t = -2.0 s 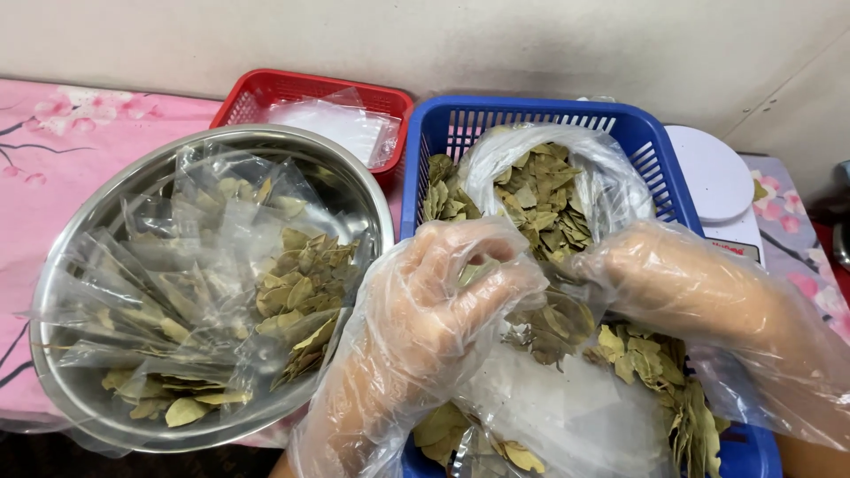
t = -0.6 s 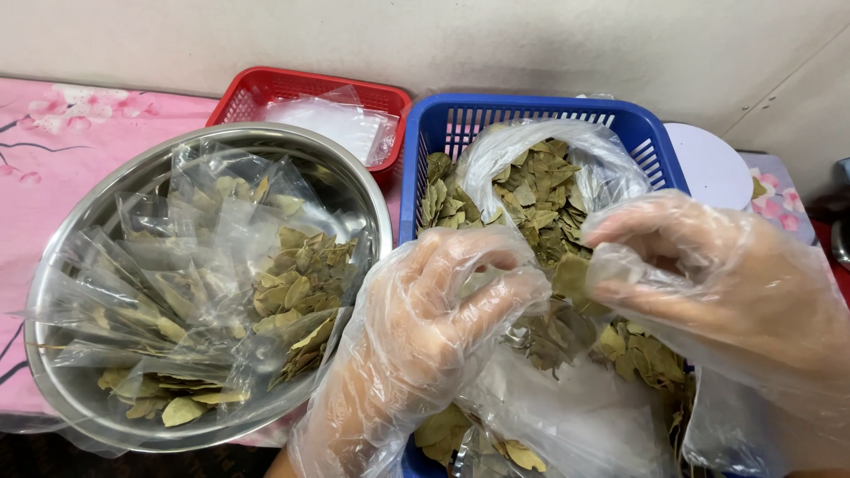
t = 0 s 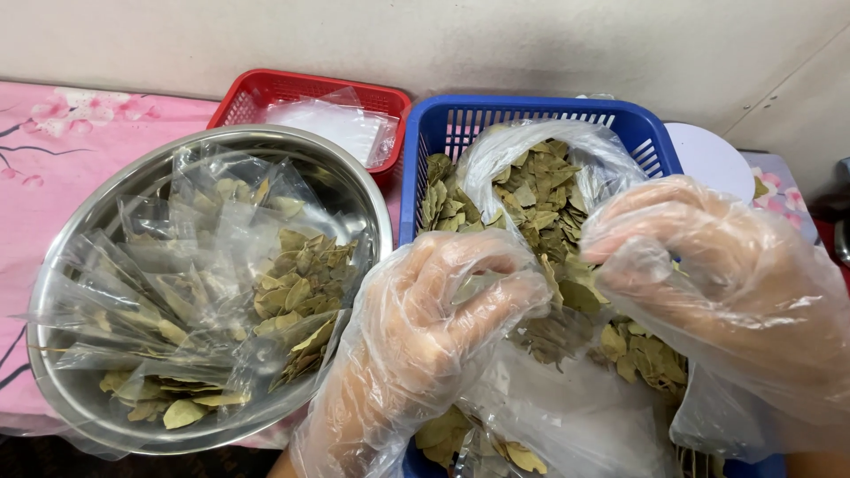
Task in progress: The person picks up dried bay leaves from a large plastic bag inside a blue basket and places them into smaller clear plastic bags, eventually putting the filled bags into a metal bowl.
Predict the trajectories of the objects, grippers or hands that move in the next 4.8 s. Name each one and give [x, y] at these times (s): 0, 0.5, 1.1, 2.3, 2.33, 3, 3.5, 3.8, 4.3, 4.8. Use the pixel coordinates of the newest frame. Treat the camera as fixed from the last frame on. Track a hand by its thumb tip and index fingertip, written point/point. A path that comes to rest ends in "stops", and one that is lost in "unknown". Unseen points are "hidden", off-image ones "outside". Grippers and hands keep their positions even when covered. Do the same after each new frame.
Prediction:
small clear plastic bag: [550, 321] [552, 320] [543, 311] [550, 302] [551, 302] [563, 320] [557, 328] [545, 333] [524, 318] [288, 273]
bunch of dried bay leaves: [575, 283] [576, 291] [550, 306] hidden hidden hidden hidden hidden hidden hidden
left hand: [512, 269]/[540, 281] [514, 274]/[537, 281] [497, 269]/[532, 275] [520, 293]/[523, 284] [519, 294]/[529, 286] [550, 319]/[553, 303] [545, 308]/[541, 303] [522, 296]/[546, 300] [500, 318]/[489, 311] [275, 270]/[270, 274]
right hand: [604, 279]/[586, 261] [604, 307]/[563, 271] [577, 325]/[561, 299] [584, 280]/[562, 257] [581, 286]/[560, 255] [564, 302]/[561, 278] [573, 281]/[567, 287] [564, 305]/[540, 289] [555, 310]/[545, 300] [562, 306]/[557, 305]

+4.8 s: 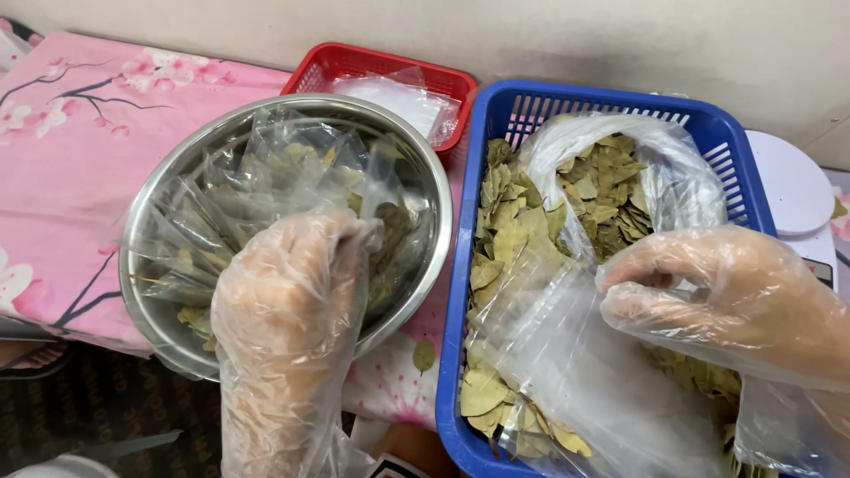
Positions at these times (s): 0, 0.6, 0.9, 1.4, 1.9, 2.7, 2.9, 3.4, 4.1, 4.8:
small clear plastic bag: [361, 232] [343, 229] [353, 232] stops
small clear plastic bag: hidden hidden [573, 345] [579, 297] [620, 191] [609, 315] [613, 316] [605, 332] [605, 326] [622, 374]
left hand: [355, 225]/[348, 230] [369, 251]/[305, 216] [371, 233]/[243, 196] [585, 285]/[571, 256] [597, 278]/[601, 251] [639, 311]/[596, 328] [660, 304]/[642, 299] [646, 287]/[637, 286] [611, 265]/[639, 276] [669, 325]/[667, 301]
right hand: [621, 300]/[614, 299] [629, 297]/[621, 279] [624, 322]/[607, 227] [652, 248]/[657, 247] [779, 271]/[768, 222] [685, 289]/[669, 217] [701, 290]/[696, 275] [664, 297]/[643, 286] [680, 296]/[679, 290] [671, 338]/[700, 325]

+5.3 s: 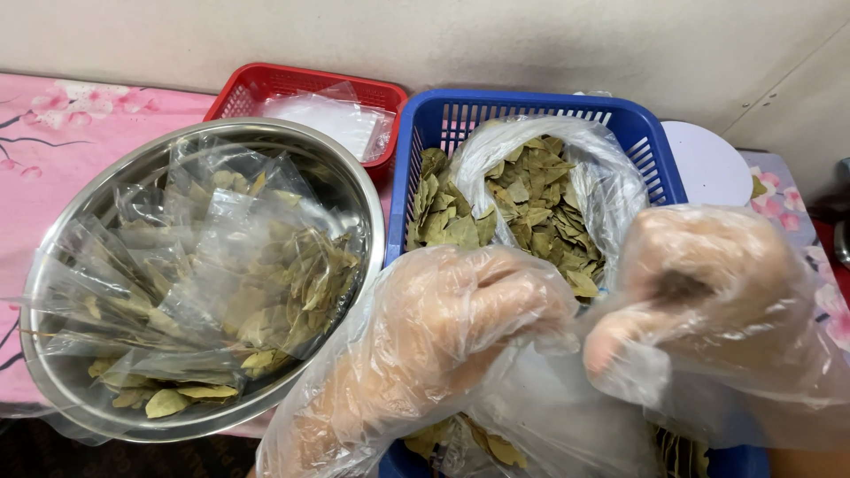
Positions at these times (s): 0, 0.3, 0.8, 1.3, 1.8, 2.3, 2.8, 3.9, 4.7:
small clear plastic bag: [564, 369] [552, 350] [552, 352] [570, 368] [554, 347] [576, 340] [578, 351] [586, 360] [599, 340]
bunch of dried bay leaves: hidden hidden hidden hidden hidden hidden [560, 255] [613, 314] [583, 277]
left hand: [541, 308]/[560, 323] [489, 305]/[537, 304] [487, 315]/[530, 286] [572, 354]/[585, 340] [512, 293]/[537, 294] [525, 307]/[554, 334] [541, 305]/[552, 324] [567, 312]/[567, 312] [565, 308]/[565, 306]
right hand: [582, 367]/[638, 322] [604, 335]/[599, 315] [662, 425]/[649, 397] [632, 357]/[609, 346] [590, 289]/[561, 258] [562, 300]/[539, 240] [591, 283]/[590, 289] [672, 315]/[639, 283] [604, 289]/[613, 266]

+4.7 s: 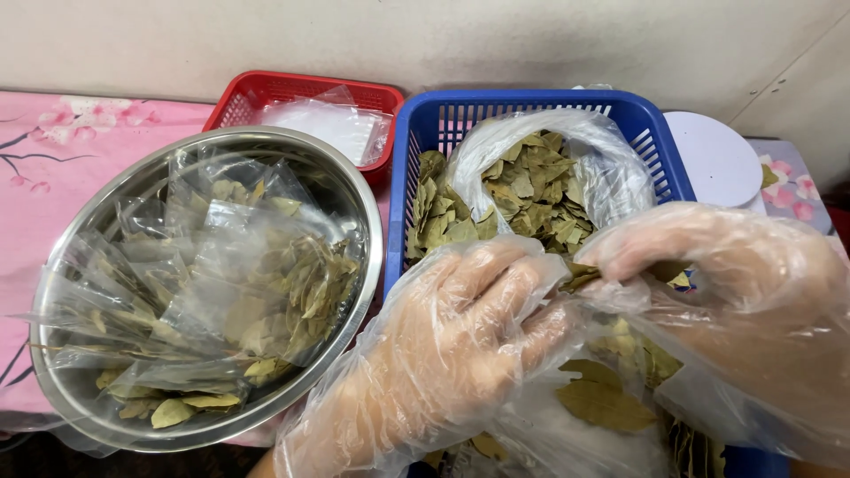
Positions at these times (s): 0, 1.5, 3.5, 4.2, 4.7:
small clear plastic bag: [600, 343] [562, 319] [574, 321] [567, 301] [580, 333]
bunch of dried bay leaves: [584, 278] [572, 319] [582, 321] [577, 312] [582, 347]
bunch of dried bay leaves: hidden hidden [557, 265] [639, 210] [584, 270]
left hand: [565, 311]/[565, 309] [509, 301]/[523, 291] [517, 302]/[535, 296] [521, 317]/[538, 302] [545, 319]/[547, 305]
right hand: [606, 289]/[615, 265] [595, 293]/[528, 254] [564, 307]/[532, 310] [672, 209]/[679, 117] [611, 281]/[599, 243]

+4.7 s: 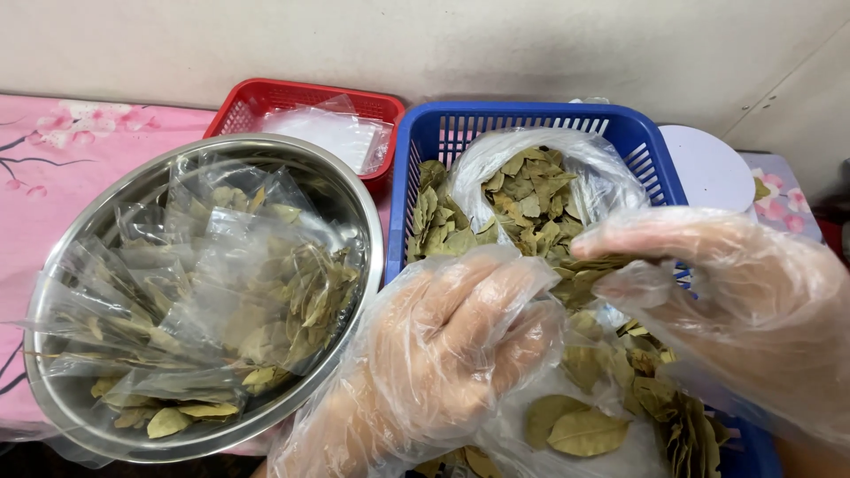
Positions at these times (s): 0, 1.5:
small clear plastic bag: [582, 339] [565, 318]
bunch of dried bay leaves: [584, 352] [578, 334]
bunch of dried bay leaves: [584, 278] [554, 275]
left hand: [548, 325]/[550, 311] [527, 328]/[518, 296]
right hand: [611, 289]/[599, 251] [605, 340]/[582, 257]

